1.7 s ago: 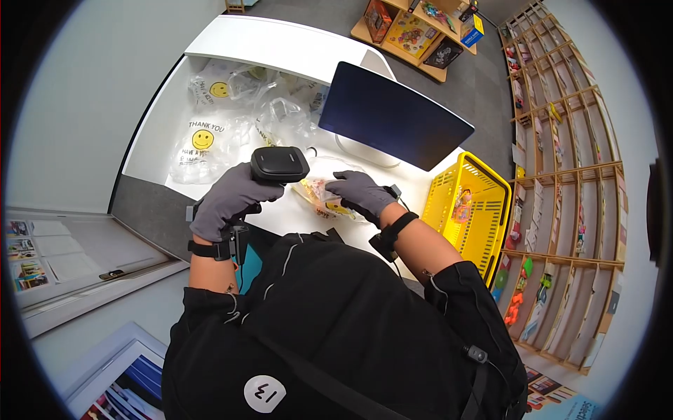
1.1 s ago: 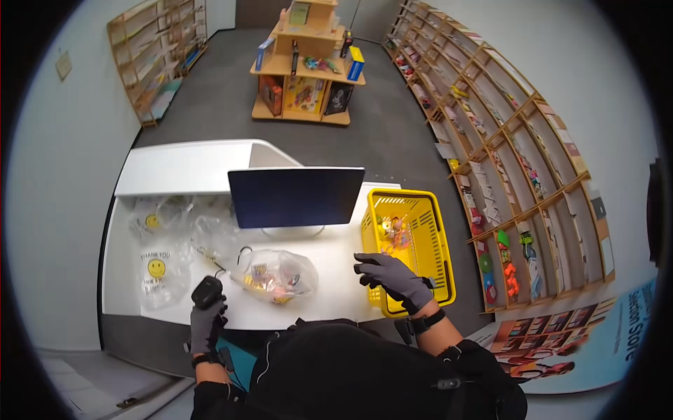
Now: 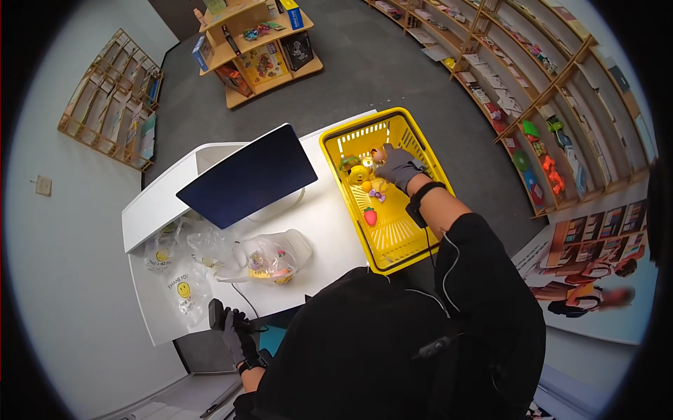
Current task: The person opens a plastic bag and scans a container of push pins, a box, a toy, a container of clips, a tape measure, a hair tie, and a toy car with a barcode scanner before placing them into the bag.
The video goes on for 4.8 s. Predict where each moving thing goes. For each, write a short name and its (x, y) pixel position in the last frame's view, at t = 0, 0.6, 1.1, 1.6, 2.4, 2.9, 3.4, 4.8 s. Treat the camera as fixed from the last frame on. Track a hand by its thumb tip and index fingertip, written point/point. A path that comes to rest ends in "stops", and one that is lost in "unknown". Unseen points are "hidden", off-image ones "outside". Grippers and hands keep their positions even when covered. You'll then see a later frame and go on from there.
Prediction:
black barcode scanner: (217, 314) (187, 330) (194, 305) (245, 307) (233, 315) (188, 302) (174, 295) (162, 284)
yellow and pink toy figure: (379, 156) (379, 150) (358, 170) (291, 240) (287, 267) (259, 260) (254, 260) (264, 268)
left hand: (230, 314)/(228, 308) (200, 327)/(198, 318) (214, 306)/(205, 294) (258, 322)/(245, 305) (247, 328)/(234, 314) (200, 314)/(192, 303) (185, 307)/(177, 296) (177, 292)/(171, 285)
right hand: (377, 172)/(385, 156) (379, 156)/(386, 153) (355, 193)/(355, 195) (295, 271)/(299, 271) (290, 296)/(294, 282) (254, 277)/(266, 264) (249, 275)/(260, 266) (377, 176)/(385, 170)

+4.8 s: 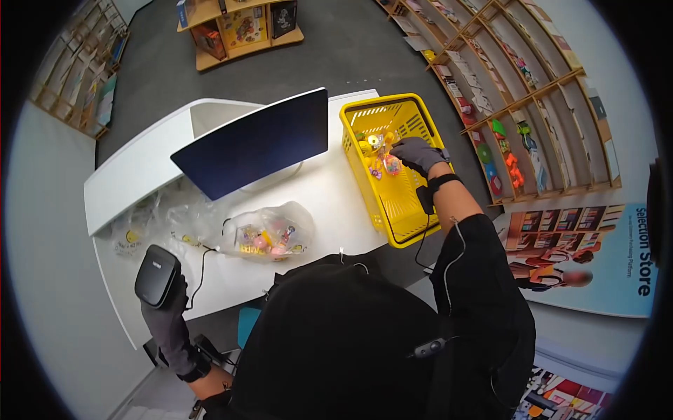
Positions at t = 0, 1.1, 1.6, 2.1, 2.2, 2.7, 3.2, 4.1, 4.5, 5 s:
black barcode scanner: (158, 276) (168, 281) (200, 282) (235, 314) (248, 316) (257, 316) (224, 309) (212, 307) (211, 311) (205, 311)
small item in clear packet: (374, 141) (404, 118) (356, 197) (300, 274) (297, 281) (296, 288) (282, 242) hidden hidden hidden
left hand: (181, 284)/(169, 275) (188, 283)/(176, 274) (221, 293)/(209, 281) (249, 329)/(225, 310) (253, 331)/(229, 310) (263, 334)/(240, 310) (242, 325)/(214, 307) (231, 318)/(228, 301) (230, 318)/(224, 306) (229, 325)/(219, 306)
right hand: (390, 154)/(394, 149) (397, 128)/(386, 133) (348, 204)/(330, 195) (298, 257)/(273, 258) (294, 263)/(270, 265) (292, 272)/(266, 277) (291, 230)/(284, 227) (379, 164)/(382, 157) (361, 167)/(370, 161) (368, 159)/(371, 162)

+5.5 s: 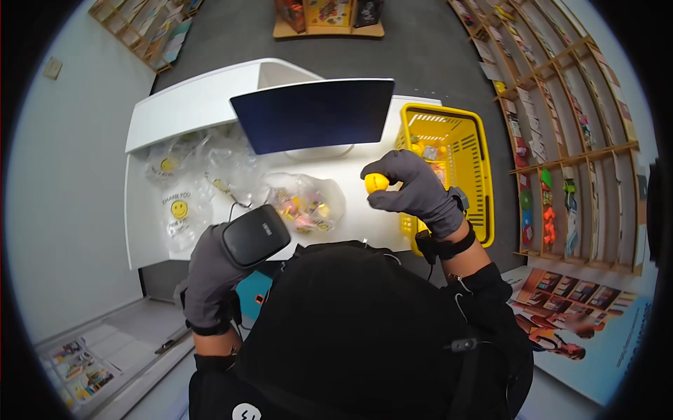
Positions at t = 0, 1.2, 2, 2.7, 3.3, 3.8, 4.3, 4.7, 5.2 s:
black barcode scanner: (256, 235) (206, 248) (219, 230) (219, 236) (228, 225) (263, 237) (236, 238) (225, 213) (242, 176)
small round yellow toy: (375, 183) (292, 192) (324, 209) (324, 209) (324, 209) hidden hidden hidden hidden
pink container of colorful clips: (437, 171) (437, 171) (437, 171) (434, 172) (448, 155) (343, 204) (297, 219) (311, 200) (309, 193)
left hand: (257, 252)/(253, 233) (220, 266)/(207, 248) (233, 248)/(225, 227) (235, 246)/(224, 240) (240, 238)/(237, 226) (256, 255)/(248, 226) (242, 260)/(232, 237) (231, 233)/(227, 216) (248, 189)/(263, 192)
right hand: (375, 191)/(370, 173) (284, 198)/(292, 182) (452, 154)/(450, 157) (421, 183)/(438, 172) (436, 170)/(450, 142) (347, 225)/(335, 169) (307, 242)/(288, 186) (325, 204)/(306, 177) (322, 181)/(302, 182)

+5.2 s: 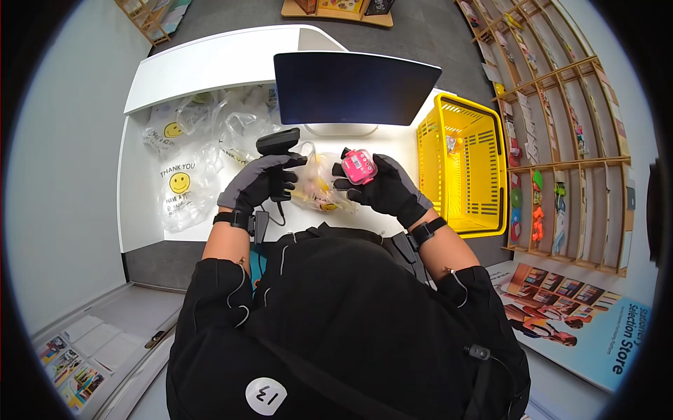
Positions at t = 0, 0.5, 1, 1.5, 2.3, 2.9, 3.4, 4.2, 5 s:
black barcode scanner: (278, 142) (287, 135) (275, 140) (284, 137) (257, 135) (245, 165) (239, 175) (222, 181) (301, 202)
pink container of colorful clips: (359, 167) (353, 161) (342, 155) (343, 164) (326, 162) (301, 183) stops
small teal box: (451, 144) (451, 144) (451, 144) (451, 144) (451, 144) (451, 144) (451, 144) (459, 138) (392, 166)
left hand: (286, 157)/(298, 162) (292, 152)/(303, 154) (281, 154)/(289, 156) (285, 154)/(298, 156) (260, 152)/(277, 152) (250, 186)/(264, 179) (249, 198)/(257, 189) (240, 197)/(243, 191) (306, 232)/(300, 188)
right hand: (373, 156)/(345, 155) (366, 148)/(340, 152) (340, 162)/(329, 150) (340, 175)/(333, 162) (322, 161)/(311, 160) (342, 179)/(347, 167) (469, 132)/(470, 129) (449, 147)/(452, 139) (400, 177)/(378, 140)

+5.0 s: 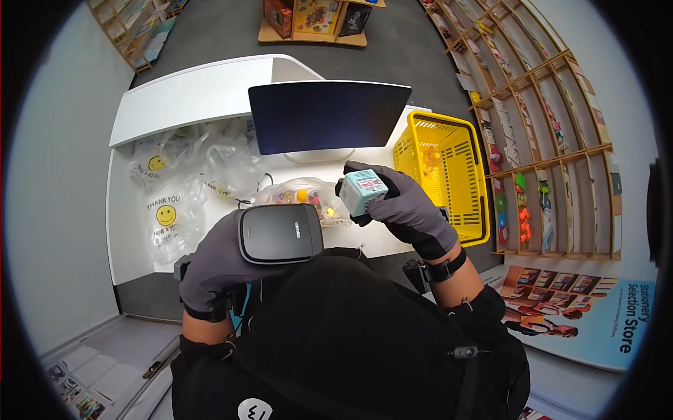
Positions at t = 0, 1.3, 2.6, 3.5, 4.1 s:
black barcode scanner: (280, 233) (273, 234) (238, 229) (239, 215) (246, 196)
small teal box: (363, 192) (326, 197) (316, 203) (327, 210) (327, 210)
left hand: (287, 261)/(278, 219) (280, 265)/(270, 228) (247, 261)/(238, 221) (250, 241)/(248, 216) (259, 220)/(259, 202)
right hand: (371, 202)/(350, 167) (331, 225)/(324, 181) (311, 191)/(310, 204) (434, 164)/(442, 151) (409, 165)/(415, 157)

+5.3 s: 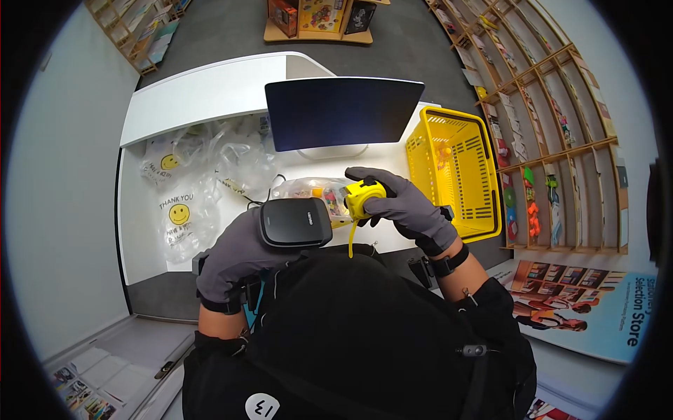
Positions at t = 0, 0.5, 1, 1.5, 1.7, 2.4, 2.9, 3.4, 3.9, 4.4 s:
black barcode scanner: (294, 223) (291, 215) (283, 207) (261, 193) (258, 194) (250, 199) (251, 202) (249, 197) (266, 178) (257, 163)
yellow tape measure: (364, 198) (346, 202) (339, 207) (342, 197) (324, 199) (315, 160) (318, 199) (328, 199) stops
left hand: (300, 251)/(295, 218) (296, 246)/(292, 223) (291, 234)/(288, 218) (273, 217)/(271, 209) (269, 218)/(268, 207) (261, 220)/(260, 212) (262, 224)/(261, 218) (262, 215)/(262, 205) (285, 198)/(279, 190) (276, 181)/(271, 184)
right hand: (366, 204)/(352, 171) (343, 223)/(332, 181) (337, 225)/(323, 193) (338, 209)/(333, 189) (326, 206)/(321, 189) (313, 173)/(309, 151) (316, 211)/(316, 195) (401, 150)/(396, 137) (435, 163)/(440, 150) (422, 152)/(429, 143)

